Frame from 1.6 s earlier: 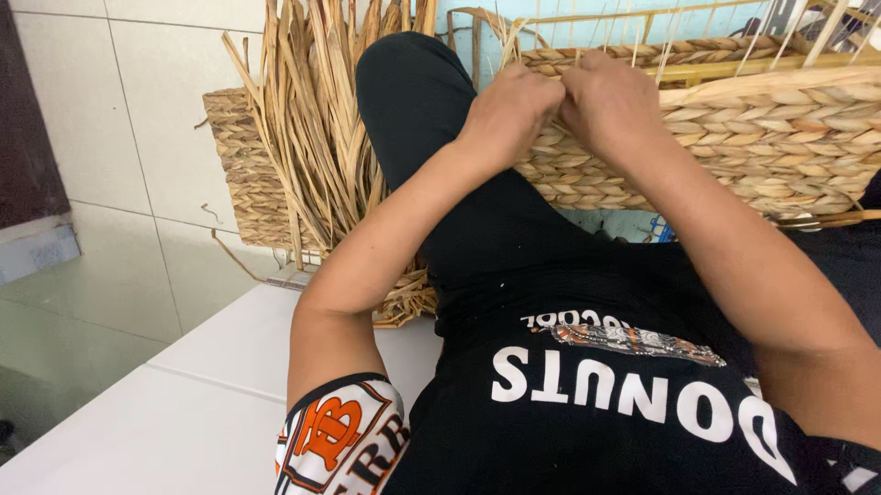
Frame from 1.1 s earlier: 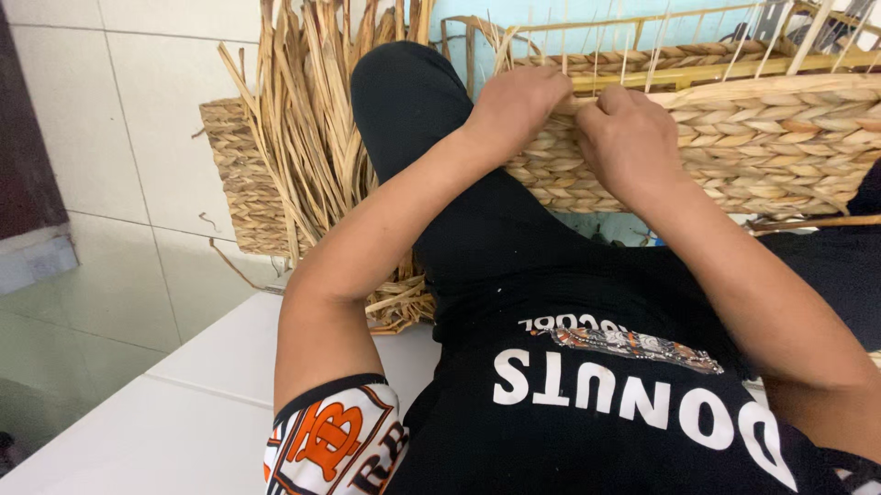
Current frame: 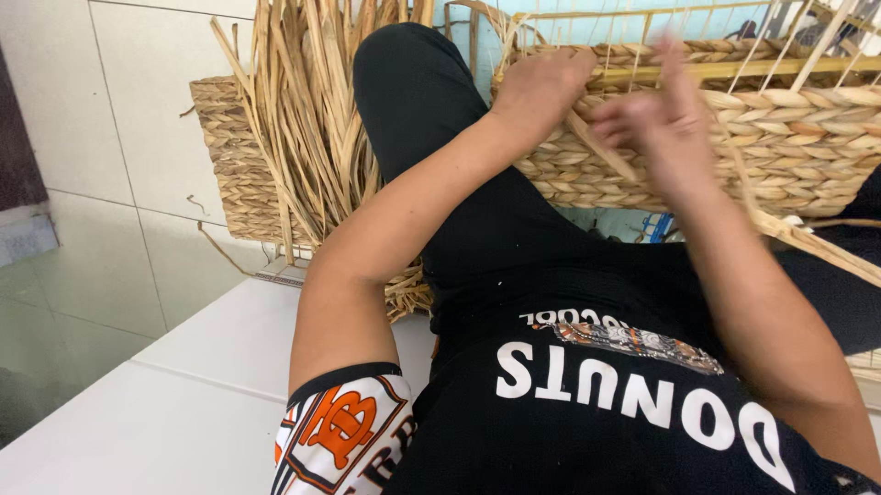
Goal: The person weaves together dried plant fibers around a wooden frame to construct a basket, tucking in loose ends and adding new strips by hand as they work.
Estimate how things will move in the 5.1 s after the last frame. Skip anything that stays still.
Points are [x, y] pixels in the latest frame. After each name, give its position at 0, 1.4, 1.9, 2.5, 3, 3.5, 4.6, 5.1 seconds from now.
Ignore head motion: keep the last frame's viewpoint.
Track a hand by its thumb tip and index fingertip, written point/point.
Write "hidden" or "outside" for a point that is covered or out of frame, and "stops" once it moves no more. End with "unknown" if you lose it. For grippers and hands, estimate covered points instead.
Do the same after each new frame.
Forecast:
woven basket on frame: [702, 124] [638, 132] [615, 122] [615, 122] [616, 123] [615, 123] [686, 119] [686, 119]
long dried fiber strip: hidden hidden hidden hidden hidden hidden [681, 111] [775, 133]
dried fiber strip: [730, 186] [600, 147] [581, 137] [560, 120] [559, 116] [557, 116] [698, 164] [698, 164]
left hand: [571, 79]/[572, 71] [556, 80]/[561, 57] [294, 150]/[296, 146] [357, 216]/[358, 216] [300, 224]/[295, 226] [327, 173]/[325, 168] [607, 99]/[614, 89] [591, 109]/[593, 99]
right hand: [633, 96]/[655, 42] [604, 108]/[609, 92] [594, 104]/[599, 101] [567, 136]/[573, 129] [565, 145]/[572, 135] [565, 147]/[568, 132] [641, 108]/[646, 97] [613, 112]/[613, 107]

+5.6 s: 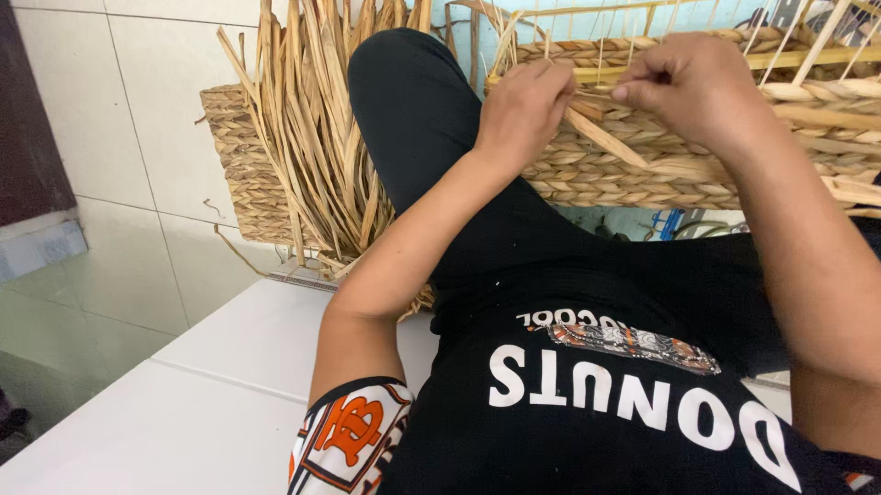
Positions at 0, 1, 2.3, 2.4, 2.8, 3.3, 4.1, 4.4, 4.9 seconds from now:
woven basket on frame: [691, 124] [705, 125] [710, 121] [708, 121] [709, 125] [713, 123] [709, 127] [712, 121] [705, 126]
long dried fiber strip: [791, 117] [819, 51] [726, 125] [760, 109] [773, 101] [795, 104] [773, 43] [836, 38] [713, 148]
dried fiber strip: [619, 148] [630, 97] [649, 156] [655, 157] [632, 134] [634, 131] [649, 106] [660, 134] [696, 94]
left hand: [570, 92]/[563, 90] [592, 92]/[589, 82] [598, 90]/[589, 72] [601, 78]/[605, 53] [613, 83]/[615, 81] [612, 107]/[619, 95] [611, 94]/[608, 89] [631, 85]/[622, 81] [629, 72]/[642, 62]
right hand: [614, 94]/[624, 86] [672, 77]/[679, 74] [739, 172]/[747, 154] [754, 190]/[775, 168] [650, 160]/[666, 141] [665, 170]/[679, 153] [640, 95]/[635, 102] [696, 93]/[707, 71] [728, 98]/[746, 86]

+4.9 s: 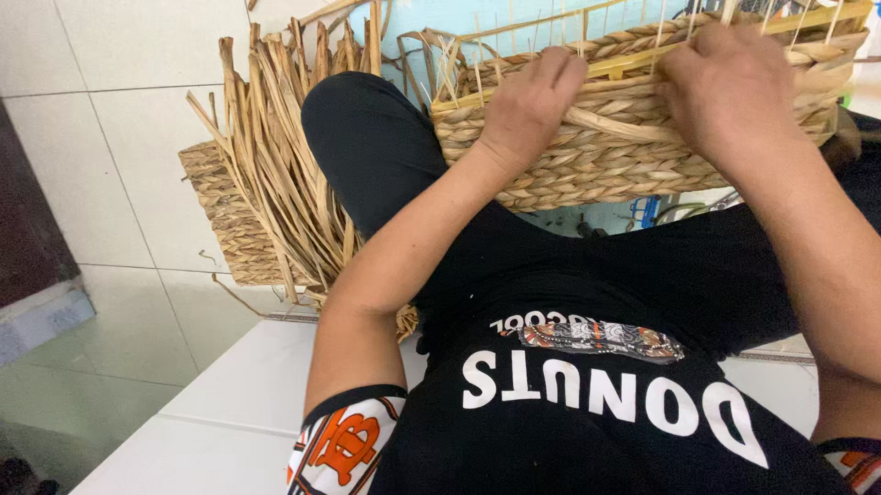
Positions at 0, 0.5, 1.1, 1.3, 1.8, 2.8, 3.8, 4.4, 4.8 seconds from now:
long dried fiber strip: [654, 133] [738, 7] [685, 20] [700, 20] [682, 115] [810, 70] [702, 29] [707, 38] [602, 18]
dried fiber strip: [626, 85] [616, 100] [604, 118] [616, 124] [625, 137] [636, 84] [722, 103] [712, 142] [683, 150]
left hand: [563, 73]/[572, 63] [587, 78]/[575, 72] [585, 80]/[590, 68] [582, 87]/[581, 81] [595, 88]/[585, 97] [605, 100]/[598, 88] [598, 90]/[601, 78] [587, 75]/[594, 55] [598, 38]/[607, 46]
right hand: [656, 85]/[672, 70] [609, 89]/[615, 86] [594, 120]/[584, 127] [669, 71]/[671, 49] [707, 148]/[733, 128] [662, 74]/[705, 57] [629, 154]/[632, 140] [612, 109]/[614, 98] [596, 109]/[602, 102]

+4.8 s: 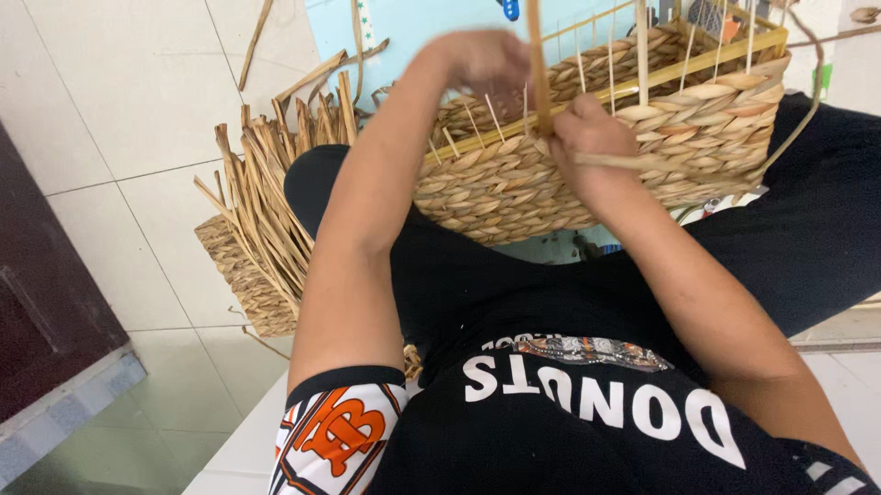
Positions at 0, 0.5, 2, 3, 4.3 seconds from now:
woven basket on frame: [595, 138] [592, 147] [574, 139] [559, 143] [584, 150]
long dried fiber strip: [538, 62] [468, 86] [534, 114] [565, 57] hidden
dried fiber strip: [640, 164] [612, 178] [574, 158] [574, 158] [550, 146]
left hand: [541, 77]/[552, 82] [530, 131]/[542, 136] [546, 96]/[518, 110] [575, 132]/[577, 101] [497, 132]/[466, 71]
right hand: [549, 138]/[552, 132] [537, 155]/[547, 149] [725, 112]/[757, 80] [682, 134]/[729, 91] [552, 178]/[556, 118]

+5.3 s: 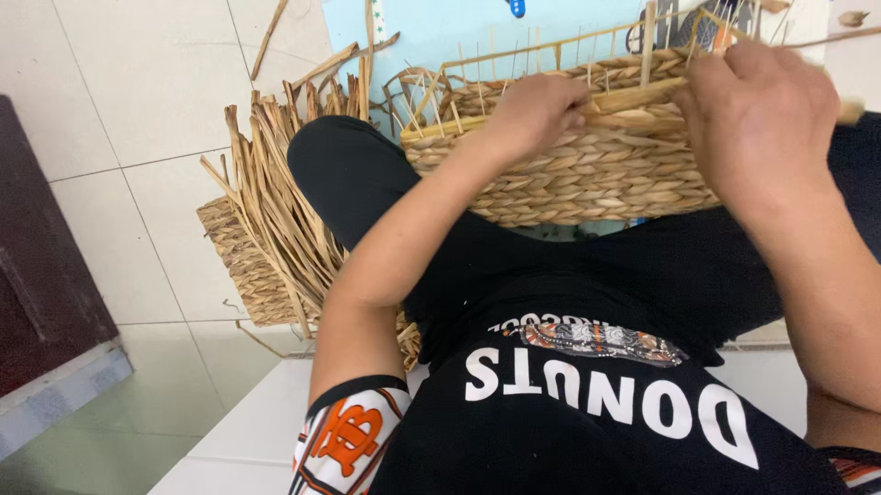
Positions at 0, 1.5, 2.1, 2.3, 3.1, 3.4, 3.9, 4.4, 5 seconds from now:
long dried fiber strip: [654, 92] [665, 119] [690, 122] [665, 145] [786, 166] [810, 202] [693, 155] [723, 259] [680, 129]
dried fiber strip: [633, 124] [619, 156] [636, 207] [658, 189] hidden hidden hidden hidden hidden
left hand: [588, 121]/[578, 123] [596, 114]/[595, 109] [594, 118]/[590, 118] [587, 117]/[584, 116] [606, 109]/[594, 116] [628, 113]/[626, 110] [611, 126]/[607, 125] [625, 106]/[622, 93] [635, 97]/[616, 99]
right hand: [687, 105]/[688, 96] [668, 184]/[686, 154] [663, 55]/[643, 69] [608, 118]/[605, 129] [657, 132]/[673, 122] [655, 170]/[674, 145] [688, 90]/[669, 62] [645, 212]/[642, 157] [698, 138]/[718, 134]

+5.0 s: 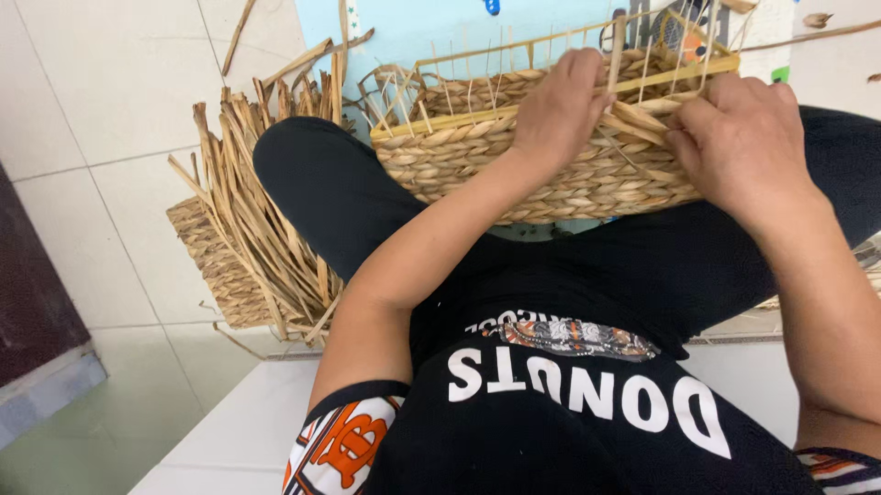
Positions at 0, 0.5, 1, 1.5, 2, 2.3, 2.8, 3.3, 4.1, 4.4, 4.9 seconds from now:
woven basket on frame: [556, 138] [552, 142] [548, 143] [544, 145] [543, 141] [546, 138] [533, 145] [533, 144] [531, 143] [533, 137] [523, 142]
long dried fiber strip: [654, 124] [727, 220] [588, 132] [667, 138] [685, 105] [736, 60] [724, 38] [679, 107] [721, 133] [727, 72] [709, 125]
left hand: [610, 93]/[591, 94] [630, 122]/[630, 115] [627, 102]/[626, 97] [631, 98]/[617, 109] [651, 110]/[643, 109] [646, 92]/[649, 88] [629, 104]/[622, 105] [655, 92]/[644, 104] [674, 89]/[667, 93] [669, 92]/[662, 90] [670, 91]/[657, 102]
right hand: [671, 133]/[691, 129] [659, 131]/[667, 142] [635, 137]/[639, 133] [681, 108]/[695, 97] [700, 128]/[713, 121] [684, 112]/[687, 112] [675, 84]/[669, 101] [695, 109]/[708, 95] [741, 78]/[741, 61] [685, 84]/[688, 79] [735, 87]/[764, 45]

